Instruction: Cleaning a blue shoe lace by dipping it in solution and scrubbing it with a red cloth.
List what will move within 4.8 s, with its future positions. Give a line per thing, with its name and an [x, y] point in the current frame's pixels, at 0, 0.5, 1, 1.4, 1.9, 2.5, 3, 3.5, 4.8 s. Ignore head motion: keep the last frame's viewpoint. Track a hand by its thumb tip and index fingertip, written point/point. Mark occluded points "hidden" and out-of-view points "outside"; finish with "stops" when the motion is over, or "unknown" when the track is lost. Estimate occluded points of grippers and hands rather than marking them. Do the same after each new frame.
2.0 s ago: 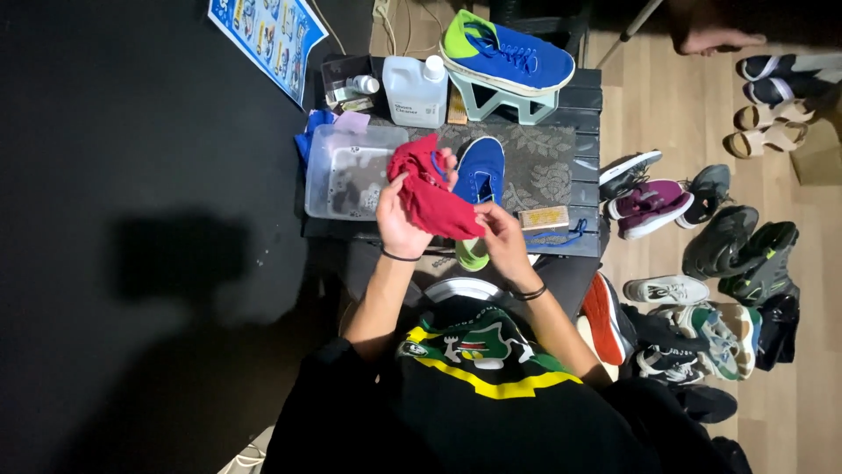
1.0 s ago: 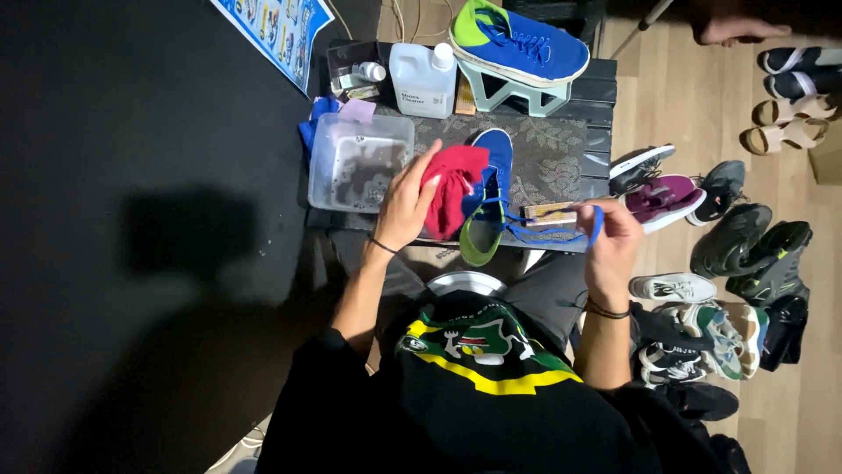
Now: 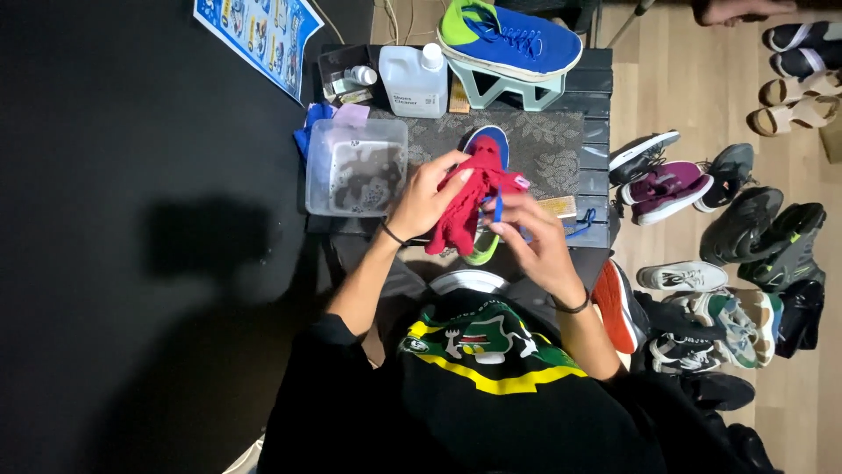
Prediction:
red cloth: [471, 200] [477, 207] [499, 202] [491, 201] [485, 217] [494, 244] [478, 249] [481, 241] [475, 246]
blue shoelace: [497, 208] [575, 226] [580, 223] [580, 220] [573, 222] [501, 207] [498, 187] [491, 176] [529, 170]
left hand: [469, 173]/[477, 162] [459, 187]/[490, 173] [488, 220]/[503, 180] [474, 211]/[488, 185] [486, 218]/[476, 219] [485, 229]/[471, 241] [475, 226]/[481, 230] [472, 222]/[466, 243] [471, 229]/[468, 240]
right hand: [492, 223]/[486, 220] [499, 201]/[488, 195] [500, 204]/[505, 206] [490, 224]/[488, 204] [492, 209]/[492, 210] [513, 193]/[506, 213] [485, 211]/[461, 199] [480, 184]/[463, 194] [592, 92]/[576, 105]

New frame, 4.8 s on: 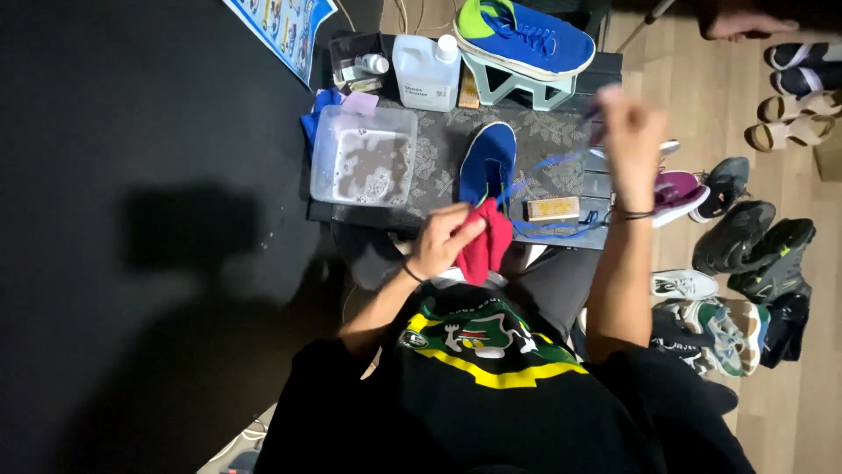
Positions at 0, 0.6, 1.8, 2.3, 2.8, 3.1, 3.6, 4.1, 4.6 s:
red cloth: [484, 241] [476, 224] [464, 240] [477, 238] [468, 232] [470, 229] [490, 241] [477, 234] [486, 237]
blue shoelace: [539, 169] [518, 223] [498, 183] [499, 186] [521, 149] [537, 162] [523, 200] [532, 155] [508, 200]
left hand: [481, 224]/[476, 235] [475, 203]/[458, 230] [463, 214]/[452, 240] [478, 223]/[462, 247] [463, 212]/[468, 222] [466, 203]/[461, 228] [491, 225]/[474, 250] [475, 218]/[480, 223] [483, 215]/[463, 242]
right hand: [607, 93]/[589, 106] [502, 175]/[502, 183] [556, 115]/[570, 126] [491, 185]/[503, 191] [565, 109]/[550, 71] [490, 202]/[462, 185] [523, 192]/[542, 193] [606, 112]/[604, 94] [503, 205]/[503, 203]

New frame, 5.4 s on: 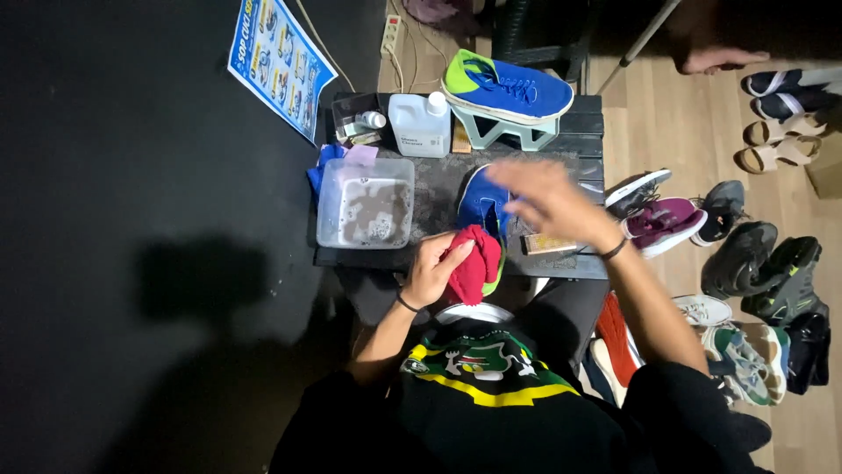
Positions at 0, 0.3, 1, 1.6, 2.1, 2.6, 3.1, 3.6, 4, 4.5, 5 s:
red cloth: [474, 262] [471, 256] [488, 260] [488, 264] [486, 253] [469, 263] [462, 209] [456, 215] [495, 231] [476, 244] [485, 239]
blue shoelace: [509, 221] [496, 212] [527, 182] [540, 193] [524, 179] [553, 199] [537, 191] [543, 202] stops
left hand: [472, 242]/[457, 268] [463, 234]/[450, 262] [485, 242]/[465, 267] [491, 247]/[468, 271] [483, 238]/[464, 263] [464, 244]/[464, 247] [456, 213]/[458, 200] [470, 215]/[450, 217] [494, 245]/[490, 238] [454, 208]/[485, 213] [484, 255]/[480, 221]
right hand: [507, 202]/[485, 181] [485, 218]/[485, 220] [514, 225]/[522, 230] [585, 133]/[576, 139] [504, 219]/[507, 224] [660, 123]/[649, 120] [558, 194]/[549, 178] [480, 270]/[473, 256] [494, 244]/[495, 223] [482, 257]/[486, 258] [487, 252]/[487, 228]

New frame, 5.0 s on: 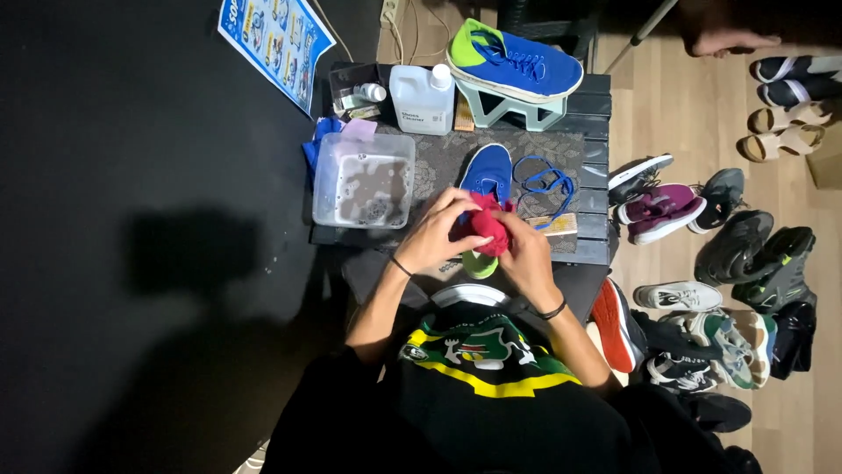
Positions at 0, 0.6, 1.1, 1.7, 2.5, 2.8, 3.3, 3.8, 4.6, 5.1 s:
red cloth: [485, 225] [465, 200] [452, 196] [410, 184] [379, 175] [386, 166] [378, 189] [404, 150] [354, 170] [344, 161]
left hand: [484, 242]/[481, 207] [458, 186]/[464, 186] [450, 188]/[450, 179] [401, 195]/[388, 166] [369, 177]/[365, 141] [375, 180]/[360, 144] [355, 170]/[355, 164] [351, 175]/[355, 166] [365, 178]/[363, 186] [353, 168]/[351, 173]
right hand: [487, 238]/[488, 214] [498, 227]/[499, 198] [476, 226]/[486, 165] [431, 170]/[405, 152] [373, 186]/[361, 127] [395, 161]/[371, 120] [369, 206]/[360, 181] [364, 166]/[357, 160] [362, 160]/[351, 150] [354, 154]/[345, 143]

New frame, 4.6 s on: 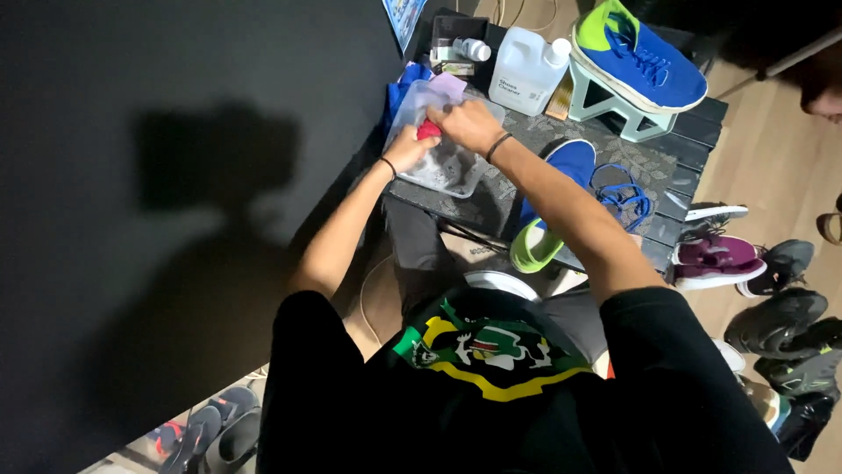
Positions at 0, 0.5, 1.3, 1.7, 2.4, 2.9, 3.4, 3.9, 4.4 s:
red cloth: [429, 129] [427, 118] [433, 114] [435, 126] [439, 120] [441, 115] [441, 117] stops
left hand: [435, 141]/[430, 148] [433, 127]/[426, 132] [413, 112]/[406, 106] [425, 122]/[429, 99] [428, 113]/[429, 105] [435, 113]/[444, 90] [432, 115]/[427, 102] [430, 124]/[431, 121] [435, 122]/[435, 103]
right hand: [442, 122]/[435, 108] [441, 114]/[437, 99] [440, 121]/[429, 110] [425, 144]/[421, 127] [442, 106]/[447, 106] [441, 125]/[450, 121] [439, 119]/[443, 110] [446, 106]/[451, 103] [449, 109]/[455, 107]

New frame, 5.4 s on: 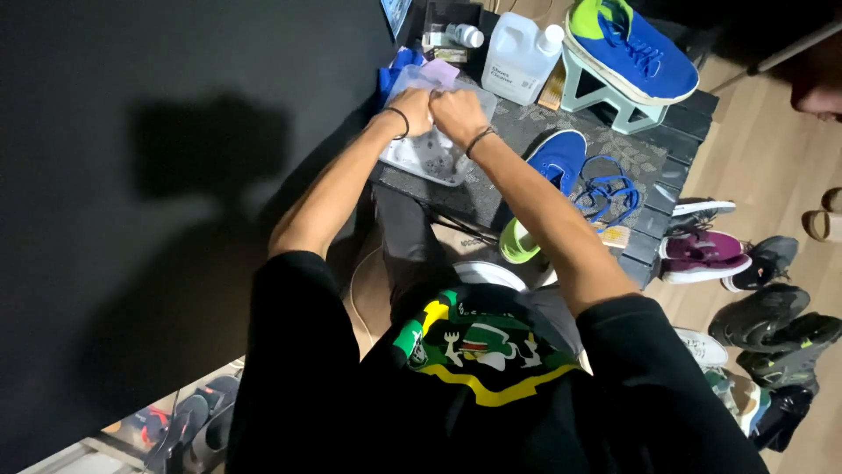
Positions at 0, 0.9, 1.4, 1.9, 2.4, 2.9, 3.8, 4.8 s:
red cloth: hidden [447, 96] [441, 120] [464, 85] [439, 139] [535, 136] [558, 188] [604, 168]
left hand: [421, 118]/[424, 114] [444, 87]/[432, 79] [392, 88]/[434, 73] [425, 99]/[462, 87] [436, 118]/[455, 101] [519, 152]/[513, 110] [544, 202]/[574, 177] [541, 229]/[562, 214]
right hand: [440, 105]/[446, 106] [442, 117]/[451, 89] [439, 131]/[444, 99] [463, 93]/[472, 69] [442, 146]/[439, 129] [529, 149]/[539, 136] [546, 209]/[528, 192] [601, 189]/[586, 160]

